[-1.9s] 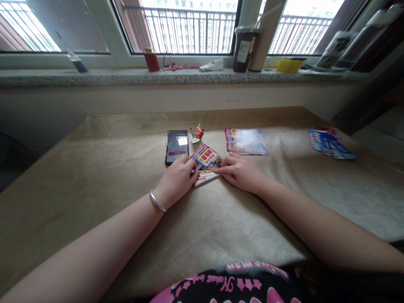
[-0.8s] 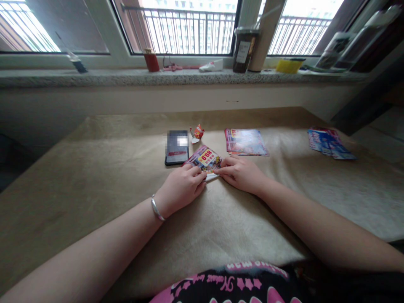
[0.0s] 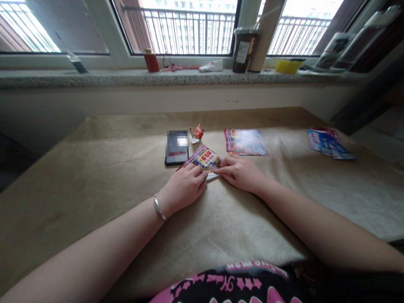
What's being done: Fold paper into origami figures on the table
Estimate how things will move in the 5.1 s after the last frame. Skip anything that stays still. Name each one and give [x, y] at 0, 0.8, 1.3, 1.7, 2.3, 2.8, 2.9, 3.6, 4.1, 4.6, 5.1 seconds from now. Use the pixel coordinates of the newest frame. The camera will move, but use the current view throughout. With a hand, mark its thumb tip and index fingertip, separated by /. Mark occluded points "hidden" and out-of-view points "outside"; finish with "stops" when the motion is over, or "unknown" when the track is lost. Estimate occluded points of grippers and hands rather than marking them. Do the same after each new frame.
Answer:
left hand: [207, 182]/[210, 176] [206, 182]/[211, 175] [207, 186]/[211, 177] [205, 189]/[210, 181] stops
right hand: [220, 174]/[214, 173] [223, 173]/[220, 175] [223, 175]/[221, 176] [220, 178]/[217, 180] [221, 179]/[215, 180] [223, 178]/[219, 180] [223, 178]/[220, 180] [229, 175]/[227, 177] [234, 172]/[231, 176] [242, 170]/[236, 174] [244, 168]/[240, 173]

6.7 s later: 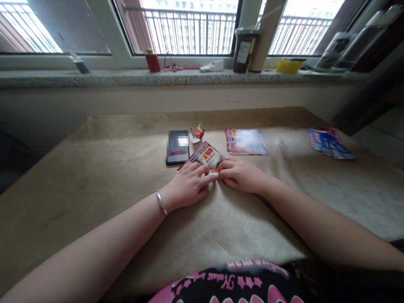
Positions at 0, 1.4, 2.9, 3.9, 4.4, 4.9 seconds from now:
partly folded colorful flyer paper: [207, 160] [208, 162] [208, 162] [210, 163] [209, 162] [220, 169]
left hand: [208, 185]/[217, 178] [193, 187]/[203, 188] [198, 186]/[206, 187] [193, 185]/[196, 193] [203, 186]/[206, 180] [206, 189]/[217, 184]
right hand: [223, 177]/[217, 181] [225, 177]/[220, 179] [223, 179]/[215, 182] [245, 166]/[240, 172] [244, 162]/[240, 167] [234, 164]/[224, 163]

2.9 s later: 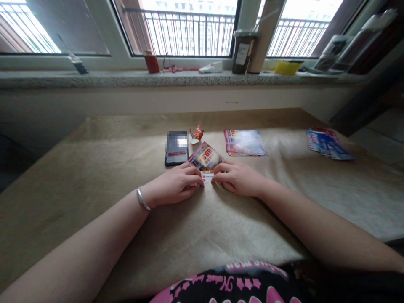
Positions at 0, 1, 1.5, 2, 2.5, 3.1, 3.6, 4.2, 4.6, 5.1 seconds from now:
partly folded colorful flyer paper: [206, 163] [208, 164] [207, 163] [217, 170] [221, 177] [221, 180] [221, 176] [212, 168] stops
left hand: [195, 187]/[203, 188] [190, 186]/[194, 194] [200, 188]/[204, 181] [204, 191]/[215, 186] [202, 186]/[212, 186] [199, 179]/[207, 178] [198, 179]/[207, 173] [200, 184]/[210, 177] [201, 187]/[206, 177] [202, 190]/[208, 176]
right hand: [220, 180]/[213, 183] [243, 167]/[238, 173] [242, 163]/[238, 168] [232, 165]/[222, 164] [230, 169]/[220, 167] [230, 166]/[224, 164] [232, 161]/[225, 162] [227, 163]/[221, 161] [227, 168]/[221, 170] [224, 184]/[218, 168]

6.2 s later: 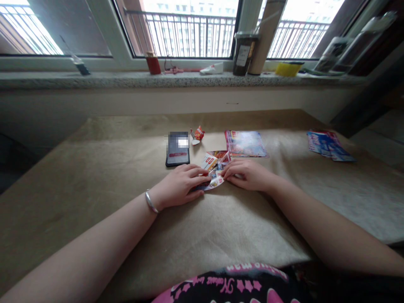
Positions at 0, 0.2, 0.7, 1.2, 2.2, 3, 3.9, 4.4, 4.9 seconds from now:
left hand: [204, 193]/[214, 180] [205, 193]/[213, 180] [205, 193]/[213, 184] [204, 191]/[211, 184] [205, 186]/[211, 185] [201, 184]/[210, 179] stops
right hand: [229, 179]/[224, 183] [229, 179]/[225, 183] [229, 174]/[227, 177] [226, 172]/[229, 175] [224, 168]/[228, 171] [223, 170]/[230, 173] [231, 167]/[236, 171] [220, 173]/[220, 169] [215, 174]/[218, 173]

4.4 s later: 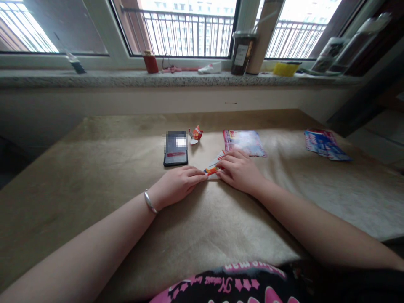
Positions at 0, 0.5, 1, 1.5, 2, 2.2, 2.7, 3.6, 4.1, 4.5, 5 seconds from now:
left hand: [199, 182]/[209, 179] [200, 181]/[210, 179] [200, 182]/[209, 179] [200, 181]/[207, 180] [200, 181]/[208, 180] [199, 182]/[207, 180] [197, 184]/[205, 181] [196, 188]/[198, 189] [195, 181]/[197, 181] [192, 184]/[193, 185] [195, 184]/[201, 182]
right hand: [218, 173]/[218, 169] [213, 173]/[216, 173] [216, 170]/[220, 170] [216, 170]/[220, 170] [216, 170]/[219, 170] [215, 170]/[220, 169] [207, 174]/[211, 173] [207, 175]/[211, 174] [206, 179]/[209, 179] [204, 178]/[209, 179] [205, 174]/[210, 175]

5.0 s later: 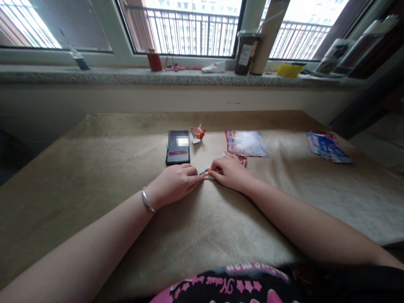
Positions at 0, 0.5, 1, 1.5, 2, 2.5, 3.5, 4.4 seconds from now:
left hand: [200, 182]/[204, 180] [200, 182]/[203, 181] [199, 183]/[200, 181] [198, 183]/[198, 183] [196, 183]/[194, 185] [193, 182]/[195, 184] [198, 183]/[203, 182] [191, 183]/[195, 185]

